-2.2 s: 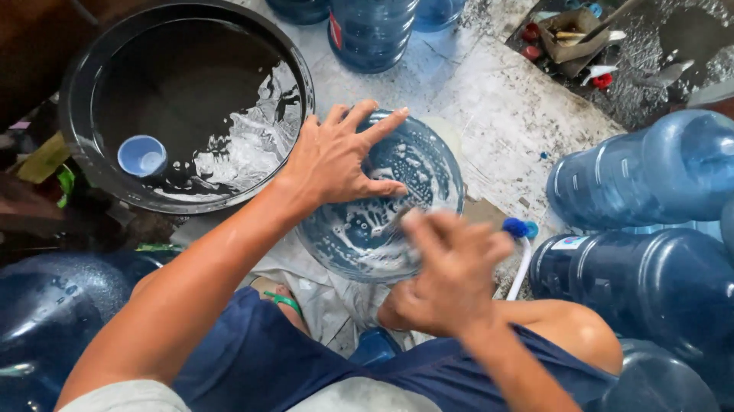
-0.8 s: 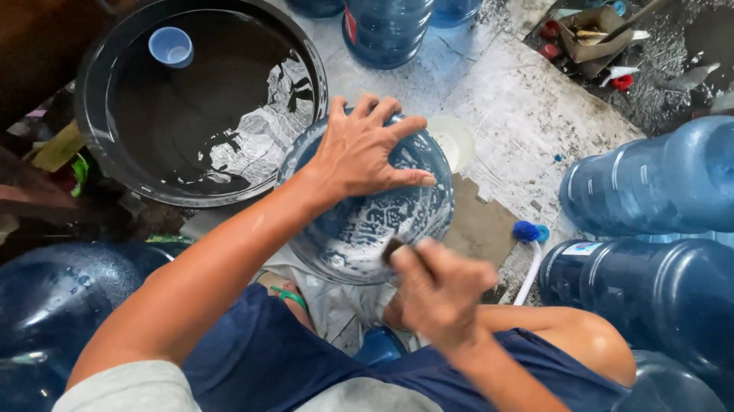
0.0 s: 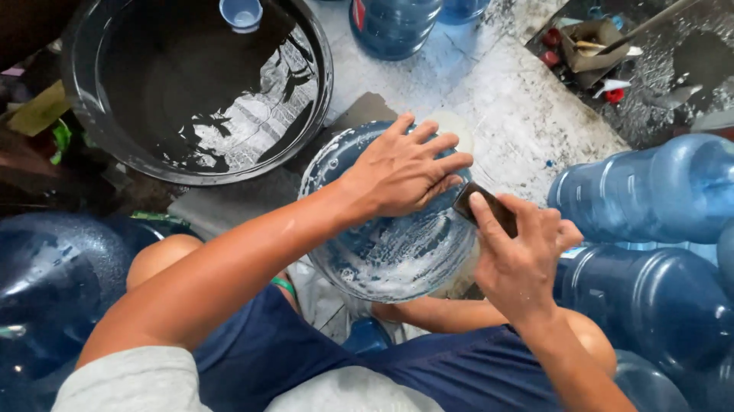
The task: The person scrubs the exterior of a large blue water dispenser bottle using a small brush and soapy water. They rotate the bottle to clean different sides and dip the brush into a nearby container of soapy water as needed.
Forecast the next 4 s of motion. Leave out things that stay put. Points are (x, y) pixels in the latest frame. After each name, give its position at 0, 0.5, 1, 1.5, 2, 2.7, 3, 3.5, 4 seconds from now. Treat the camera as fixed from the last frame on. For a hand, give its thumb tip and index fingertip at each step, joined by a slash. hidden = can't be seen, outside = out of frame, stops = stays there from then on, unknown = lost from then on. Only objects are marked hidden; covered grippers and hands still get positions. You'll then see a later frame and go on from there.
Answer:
large soapy blue water bottle: (388, 213) (371, 179) (367, 169) (371, 164) (372, 165) (374, 159) (374, 159) (369, 163) (388, 172)
small dark scrub brush: (484, 209) (438, 242) (405, 249) (468, 191) (402, 227) (422, 238) (414, 235) (476, 186) (418, 237)
left hand: (461, 179)/(467, 156) (444, 142)/(441, 123) (448, 155)/(442, 110) (442, 144)/(444, 101) (440, 145)/(448, 106) (439, 137)/(451, 108) (439, 137)/(450, 107) (423, 136)/(402, 80) (441, 153)/(454, 112)
right hand: (480, 227)/(465, 203) (423, 260)/(439, 245) (409, 259)/(418, 242) (455, 212)/(470, 188) (424, 234)/(402, 211) (426, 246)/(438, 232) (424, 241)/(427, 227) (470, 207)/(470, 179) (417, 268)/(419, 217)

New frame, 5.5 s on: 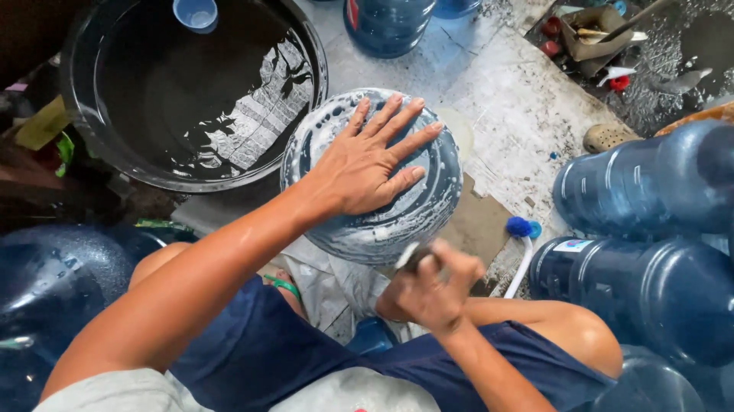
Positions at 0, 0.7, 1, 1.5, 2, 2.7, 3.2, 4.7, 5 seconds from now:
large soapy blue water bottle: (372, 175) (377, 194) (390, 208) (394, 212) (395, 217) (387, 219) (391, 211) (367, 172) (364, 189)
small dark scrub brush: (415, 257) (427, 243) (408, 267) (485, 189) (435, 243) (451, 194) (398, 259) (379, 269) (457, 196)
left hand: (422, 169)/(439, 123) (419, 177)/(435, 129) (428, 198)/(453, 158) (419, 188)/(446, 157) (420, 187)/(426, 131) (413, 181)/(426, 136) (408, 176)/(424, 135) (385, 127)/(376, 87) (393, 150)/(396, 106)
right hand: (419, 261)/(429, 250) (421, 256)/(420, 231) (369, 313)/(400, 258) (504, 217)/(451, 198) (463, 250)/(421, 231) (435, 238)/(433, 199) (376, 310)/(392, 256) (393, 273)/(416, 255) (449, 219)/(465, 193)

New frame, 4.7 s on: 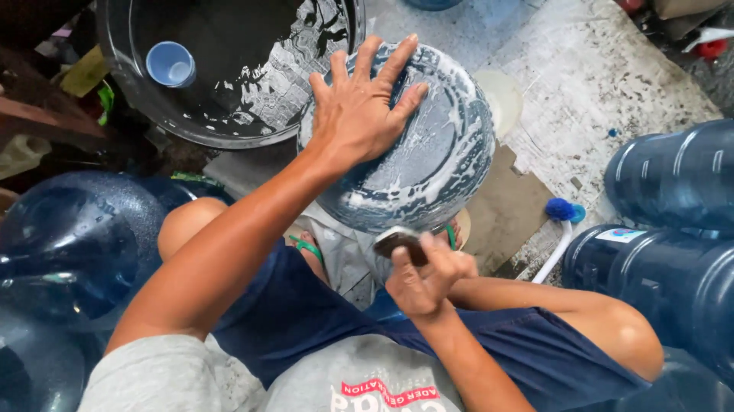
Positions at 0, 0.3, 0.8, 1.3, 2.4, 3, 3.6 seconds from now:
large soapy blue water bottle: (397, 140) (392, 158) (378, 171) (367, 176) (383, 150) (358, 162) (407, 187)
small dark scrub brush: (401, 245) (496, 172) (430, 248) (469, 187) (442, 235) (444, 227) hidden
left hand: (421, 89)/(414, 43) (427, 117)/(436, 65) (439, 150)/(455, 101) (433, 151)/(453, 118) (433, 67)/(425, 56) (388, 85)/(351, 56) (372, 214)/(376, 111)
right hand: (416, 251)/(443, 234) (484, 198)/(506, 169) (438, 241)/(463, 220) (441, 227)/(473, 195) (422, 242)/(458, 228) (468, 208)/(466, 196) (539, 154)/(541, 143)

